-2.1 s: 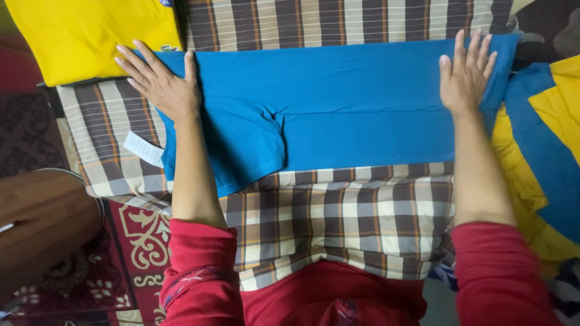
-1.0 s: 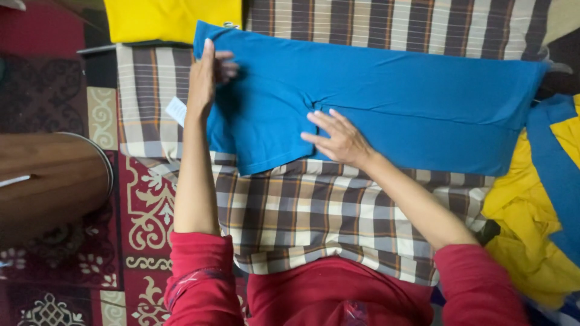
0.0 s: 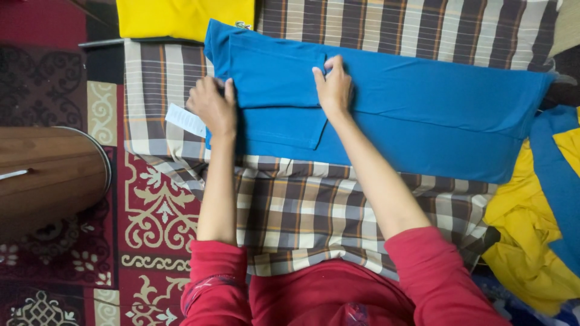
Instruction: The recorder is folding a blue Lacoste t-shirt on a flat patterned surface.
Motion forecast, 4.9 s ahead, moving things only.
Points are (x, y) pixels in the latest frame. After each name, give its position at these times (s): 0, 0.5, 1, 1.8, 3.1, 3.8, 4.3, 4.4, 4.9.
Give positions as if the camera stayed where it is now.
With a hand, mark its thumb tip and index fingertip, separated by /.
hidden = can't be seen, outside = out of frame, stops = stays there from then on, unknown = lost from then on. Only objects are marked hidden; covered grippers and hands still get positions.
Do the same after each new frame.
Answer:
blue Lacoste t-shirt: (370, 109) (370, 110) (370, 112) (380, 115) (380, 115) (382, 114) (360, 110) (361, 109) (368, 111)
left hand: (233, 75)/(225, 83) (282, 47)/(244, 28) (275, 55)/(244, 33) (277, 59)/(248, 35) (476, 153)/(478, 122) (484, 151)/(491, 125) (468, 150)/(461, 136) (467, 150)/(456, 139) (490, 151)/(465, 145)
right hand: (318, 67)/(329, 64) (292, 82)/(293, 54) (301, 81)/(305, 53) (492, 86)/(511, 66) (517, 108)/(543, 105) (536, 128)/(542, 119) (444, 113)/(461, 88) (452, 123)/(467, 101) (510, 139)/(537, 124)

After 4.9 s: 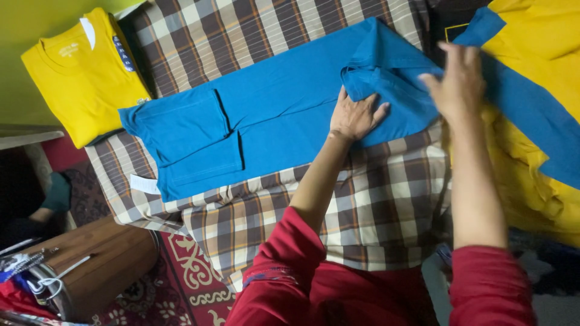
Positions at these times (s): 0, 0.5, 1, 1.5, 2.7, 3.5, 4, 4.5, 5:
blue Lacoste t-shirt: (288, 109) (293, 106) (293, 106) (293, 106) (289, 107) (293, 103) (266, 109) (269, 111) (267, 114)
left hand: (390, 104)/(376, 104) (388, 103)/(380, 71) (388, 105)/(380, 73) (385, 104)/(378, 73) (385, 102)/(376, 71) (381, 99)/(373, 69) (372, 116)/(377, 92) (398, 160)/(389, 152) (344, 90)/(333, 70)
right hand: (420, 76)/(436, 49) (444, 66)/(448, 61) (431, 90)/(436, 81) (405, 90)/(424, 72) (411, 71)/(414, 58) (417, 58)/(435, 36) (335, 93)/(325, 66) (354, 76)/(367, 50) (366, 84)/(375, 64)

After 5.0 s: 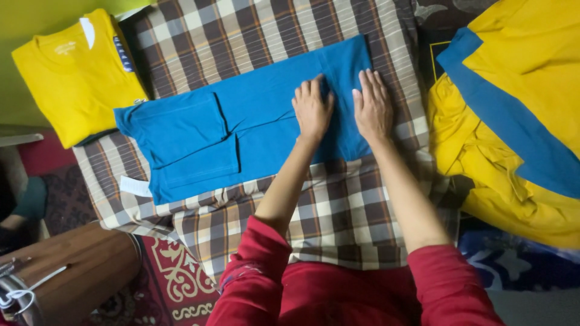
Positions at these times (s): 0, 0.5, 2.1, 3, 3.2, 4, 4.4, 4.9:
left hand: (332, 96)/(322, 77) (312, 58)/(309, 55) unknown
right hand: (353, 90)/(361, 71) (344, 90)/(354, 67) (365, 90)/(380, 71) (312, 65)/(319, 38) (336, 76)/(344, 51) (331, 107)/(336, 83) (332, 105)/(336, 81) (373, 108)/(389, 104)

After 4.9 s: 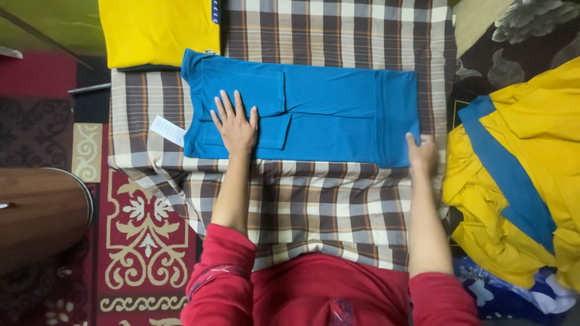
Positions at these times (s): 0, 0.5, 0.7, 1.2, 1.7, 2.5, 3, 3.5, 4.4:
blue Lacoste t-shirt: (304, 112) (276, 112) (276, 111) (274, 113) (289, 112) (330, 114) stops
left hand: (255, 108)/(237, 92) (333, 71)/(333, 85) (332, 67)/(329, 74) (356, 62)/(340, 59) (375, 60)/(384, 48) (385, 60)/(384, 45) (406, 68)/(408, 47) (292, 74)/(281, 57) (282, 106)/(267, 88)
right hand: (405, 135)/(417, 136) (337, 152)/(340, 144) (330, 151)/(332, 143) (364, 148)/(376, 131) (384, 135)/(388, 128) (398, 97)/(414, 80) (393, 103)/(408, 85) (372, 89)/(379, 70) (358, 75)/(367, 56)

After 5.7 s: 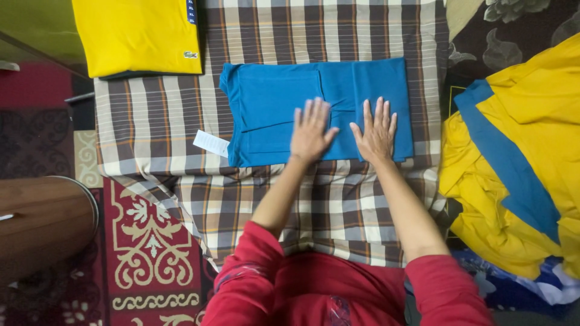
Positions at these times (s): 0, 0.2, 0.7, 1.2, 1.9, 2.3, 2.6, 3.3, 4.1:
blue Lacoste t-shirt: (319, 112) (319, 112) (319, 112) (319, 112) (290, 104) (276, 104) (277, 109) (335, 108) (334, 107)
left hand: (335, 129)/(326, 102) (349, 131)/(342, 101) (262, 85)/(245, 66) (267, 87)/(257, 71) (337, 59)/(326, 55) (249, 65)/(244, 61) (241, 61)/(230, 38) (378, 42)/(377, 23) (313, 119)/(301, 125)
right hand: (352, 124)/(367, 101) (354, 124)/(367, 100) (350, 121)/(364, 98) (374, 114)/(384, 97) (319, 147)/(321, 138) (256, 146)/(252, 139) (269, 162)/(268, 146) (390, 148)/(385, 142) (355, 95)/(364, 77)

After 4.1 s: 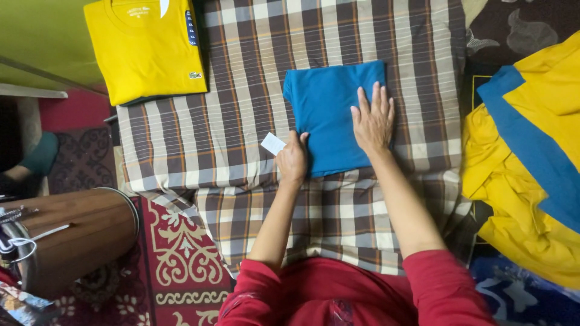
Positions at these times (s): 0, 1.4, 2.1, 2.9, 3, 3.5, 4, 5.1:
left hand: (309, 134)/(299, 140) (324, 65)/(304, 48) (357, 104)/(343, 83) (320, 136)/(309, 115) (323, 135)/(310, 114) (337, 128)/(320, 106) (325, 119)/(311, 106) (323, 155)/(313, 131)
right hand: (351, 107)/(359, 87) (352, 90)/(359, 71) (356, 87)/(361, 68) (345, 128)/(351, 105) (348, 126)/(353, 105) (351, 123)/(353, 103) (357, 118)/(368, 99) (366, 115)/(376, 98)

